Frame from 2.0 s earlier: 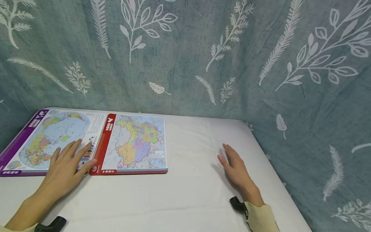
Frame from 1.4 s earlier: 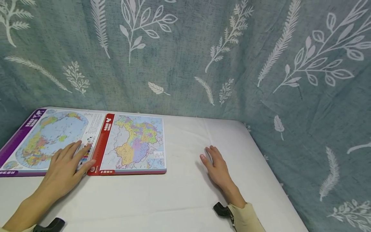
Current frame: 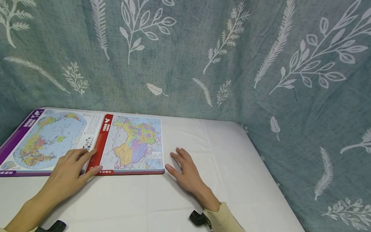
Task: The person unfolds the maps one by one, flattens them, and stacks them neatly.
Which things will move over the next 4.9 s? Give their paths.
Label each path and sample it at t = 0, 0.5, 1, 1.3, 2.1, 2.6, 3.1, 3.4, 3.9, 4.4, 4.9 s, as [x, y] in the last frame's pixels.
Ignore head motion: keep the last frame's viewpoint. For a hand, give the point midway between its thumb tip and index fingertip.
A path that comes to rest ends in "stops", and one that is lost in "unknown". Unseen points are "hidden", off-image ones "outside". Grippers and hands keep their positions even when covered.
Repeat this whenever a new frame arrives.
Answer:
red-edged folding China map: [128, 144] [128, 144] [128, 143] [128, 143] [130, 141] [132, 139] [136, 138] [138, 138] [143, 137] [147, 136] [154, 136]
right hand: [174, 158] [167, 161] [167, 163] [166, 164] [169, 166] [173, 164] [178, 164] [181, 164] [188, 162] [195, 163] [203, 163]

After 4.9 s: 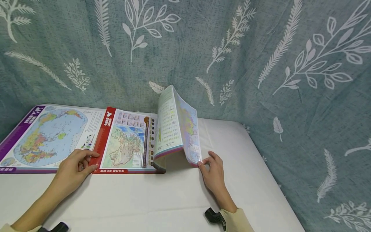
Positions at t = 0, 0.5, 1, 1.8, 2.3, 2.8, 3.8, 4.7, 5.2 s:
red-edged folding China map: [155, 135] [160, 136] [163, 136] [168, 137] [171, 138] [174, 139] [179, 143] stops
left hand: [105, 160] [106, 160] [106, 160] [106, 159] [106, 159] [106, 159] [106, 159] [105, 159] [100, 154]
right hand: [205, 163] [213, 162] [219, 161] [235, 161] [241, 161] [248, 161] [268, 165] [266, 163] [240, 153]

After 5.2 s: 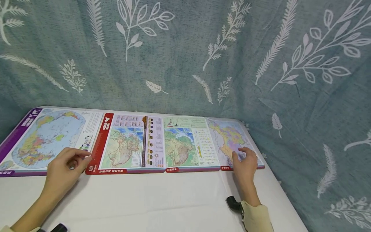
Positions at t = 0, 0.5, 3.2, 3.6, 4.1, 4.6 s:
left hand: [98, 155] [89, 151] [2, 146] [4, 147] [9, 151] [6, 153]
right hand: [239, 150] [216, 146] [107, 153] [97, 157] [91, 160] [90, 158]

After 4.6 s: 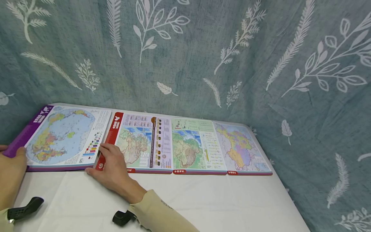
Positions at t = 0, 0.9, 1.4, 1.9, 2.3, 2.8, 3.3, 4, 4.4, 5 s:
purple-edged folding world map: [60, 135] [71, 139] [79, 140] [87, 142] [93, 142] [102, 143] [108, 143] [118, 143] [123, 143] [131, 141]
left hand: [21, 147] [30, 147] [38, 148] [48, 149] [57, 150] [67, 151] [74, 151] [87, 153] [94, 154] [106, 155]
right hand: [101, 156] [107, 155] [115, 156] [125, 158] [131, 158] [139, 160] [146, 160] [155, 161] [160, 161] [167, 160]

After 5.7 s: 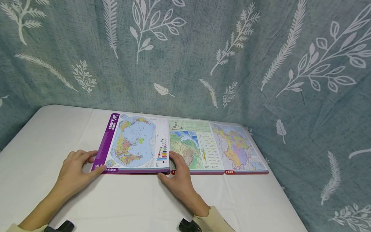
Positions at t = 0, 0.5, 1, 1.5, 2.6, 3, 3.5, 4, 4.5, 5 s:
purple-edged folding world map: [133, 143] [135, 143] [135, 142] [135, 142] [140, 138] [146, 136] [151, 136] [155, 136] [161, 135] [167, 136]
right hand: [169, 161] [171, 162] [172, 162] [171, 164] [179, 162] [187, 161] [193, 160] [198, 160] [206, 159] [214, 159]

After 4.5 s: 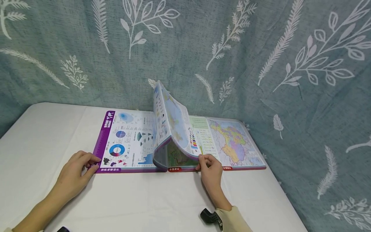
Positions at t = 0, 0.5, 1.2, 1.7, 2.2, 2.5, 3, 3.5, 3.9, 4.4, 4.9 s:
purple-edged folding world map: [157, 132] [163, 134] [167, 135] [170, 136] [172, 137] [174, 137] [176, 138] [178, 138] [179, 138] [180, 139] hidden
right hand: [203, 156] [211, 155] [222, 156] [231, 156] [238, 156] [242, 156] [248, 157] [253, 157] [257, 157] [261, 158] unknown

